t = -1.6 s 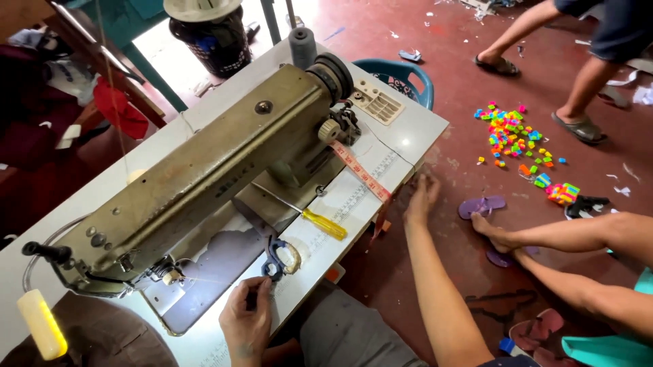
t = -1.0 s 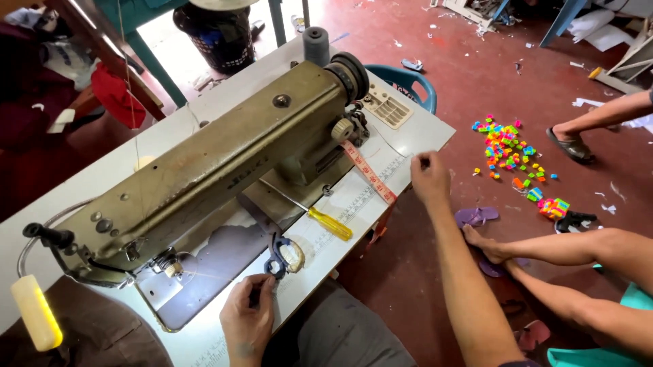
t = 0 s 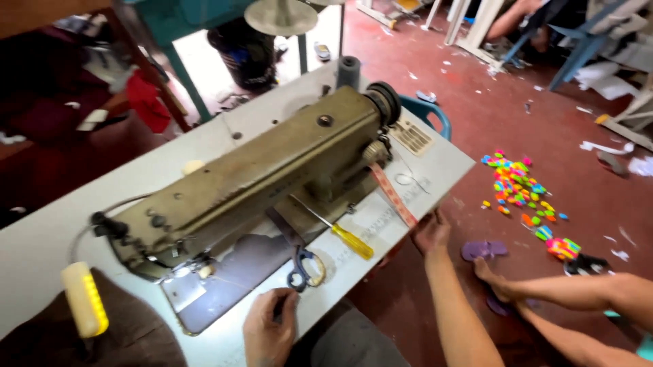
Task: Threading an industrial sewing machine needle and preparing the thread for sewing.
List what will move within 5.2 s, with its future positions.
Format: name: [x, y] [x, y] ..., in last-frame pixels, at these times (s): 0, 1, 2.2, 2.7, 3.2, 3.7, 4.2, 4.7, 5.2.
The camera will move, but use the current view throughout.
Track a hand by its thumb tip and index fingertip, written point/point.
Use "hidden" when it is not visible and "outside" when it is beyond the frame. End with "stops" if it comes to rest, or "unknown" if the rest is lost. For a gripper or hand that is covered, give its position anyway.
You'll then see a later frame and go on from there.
left hand: [293, 296]/[293, 295] [324, 294]/[325, 300] unknown
right hand: [435, 206]/[422, 197] [425, 243]/[410, 243] [414, 146]/[412, 141] [416, 155]/[415, 158] [420, 157]/[421, 158] [418, 154]/[418, 157] [419, 154]/[419, 156] [419, 155]/[418, 157] [424, 164]/[422, 159]

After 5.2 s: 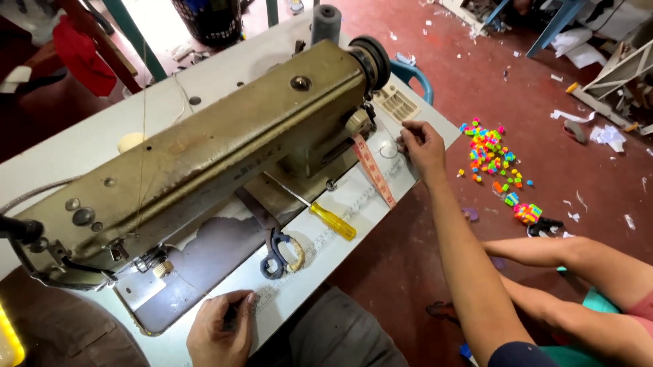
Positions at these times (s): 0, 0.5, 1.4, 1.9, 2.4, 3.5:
loose piece of dark thread: [390, 151] [389, 150] [422, 148] hidden hidden hidden
right hand: [405, 132]/[403, 126] [391, 134]/[395, 134] [438, 142]/[453, 140] [451, 181]/[450, 179] [430, 197]/[429, 196] [427, 191]/[426, 192]

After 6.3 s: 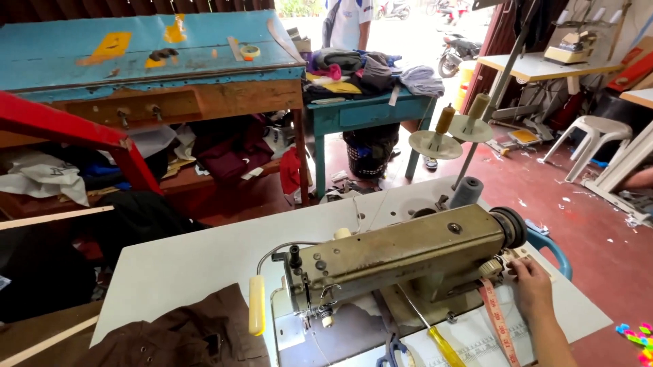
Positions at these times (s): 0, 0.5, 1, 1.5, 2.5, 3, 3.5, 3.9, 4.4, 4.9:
right hand: [515, 259]/[510, 264] [531, 268]/[522, 268] [527, 272]/[524, 277] [529, 277]/[534, 284] [524, 276]/[524, 280] stops

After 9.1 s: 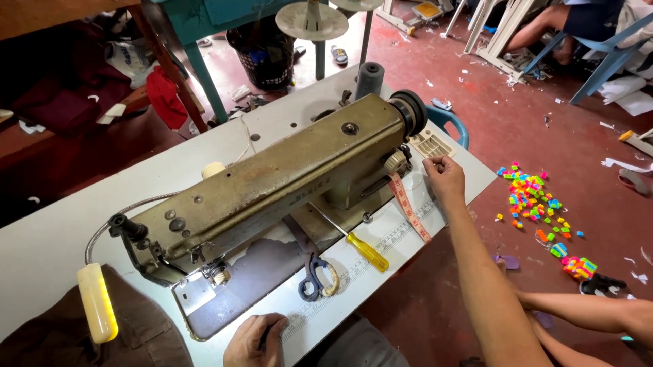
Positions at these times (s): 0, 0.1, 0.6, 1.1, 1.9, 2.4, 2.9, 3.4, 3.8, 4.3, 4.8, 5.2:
scissors with dark blue handles: [311, 257] [311, 257] [311, 257] [311, 257] [311, 257] [311, 257] [311, 257] [311, 257] [311, 257] [315, 257] [315, 259] [324, 251]
left hand: [284, 319]/[286, 324] [283, 320]/[286, 324] [284, 319]/[286, 324] [278, 320]/[281, 324] [276, 321]/[278, 324] [282, 321]/[282, 324] outside outside outside outside outside outside
right hand: [426, 161]/[426, 166] [426, 161]/[426, 166] [425, 153]/[426, 158] [423, 145]/[415, 154] [408, 139]/[402, 145] [430, 132]/[425, 138] outside/[353, 359] outside [336, 356]/[318, 325] [320, 281]/[315, 258] [314, 287]/[312, 255] [336, 276]/[329, 251]

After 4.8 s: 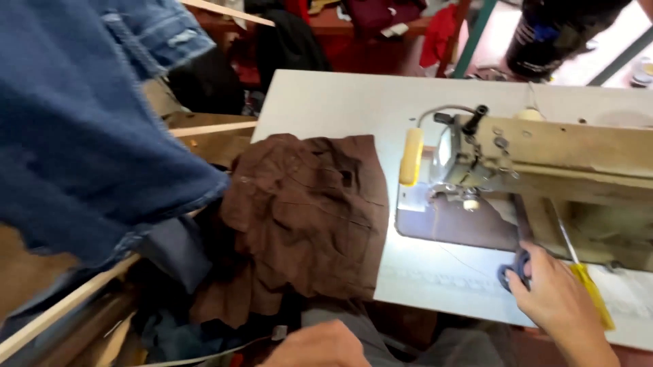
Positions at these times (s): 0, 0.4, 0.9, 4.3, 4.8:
scissors with dark blue handles: [523, 250] [537, 251] [540, 260] [518, 247] [518, 247]
small metal bobbin with golden thread: [401, 323] [409, 293] [412, 230] hidden hidden
left hand: [328, 317]/[304, 339] [418, 297]/[415, 288] [409, 235]/[412, 229] unknown
right hand: [508, 271]/[522, 245] [538, 280]/[543, 255] [533, 293]/[541, 261] outside outside

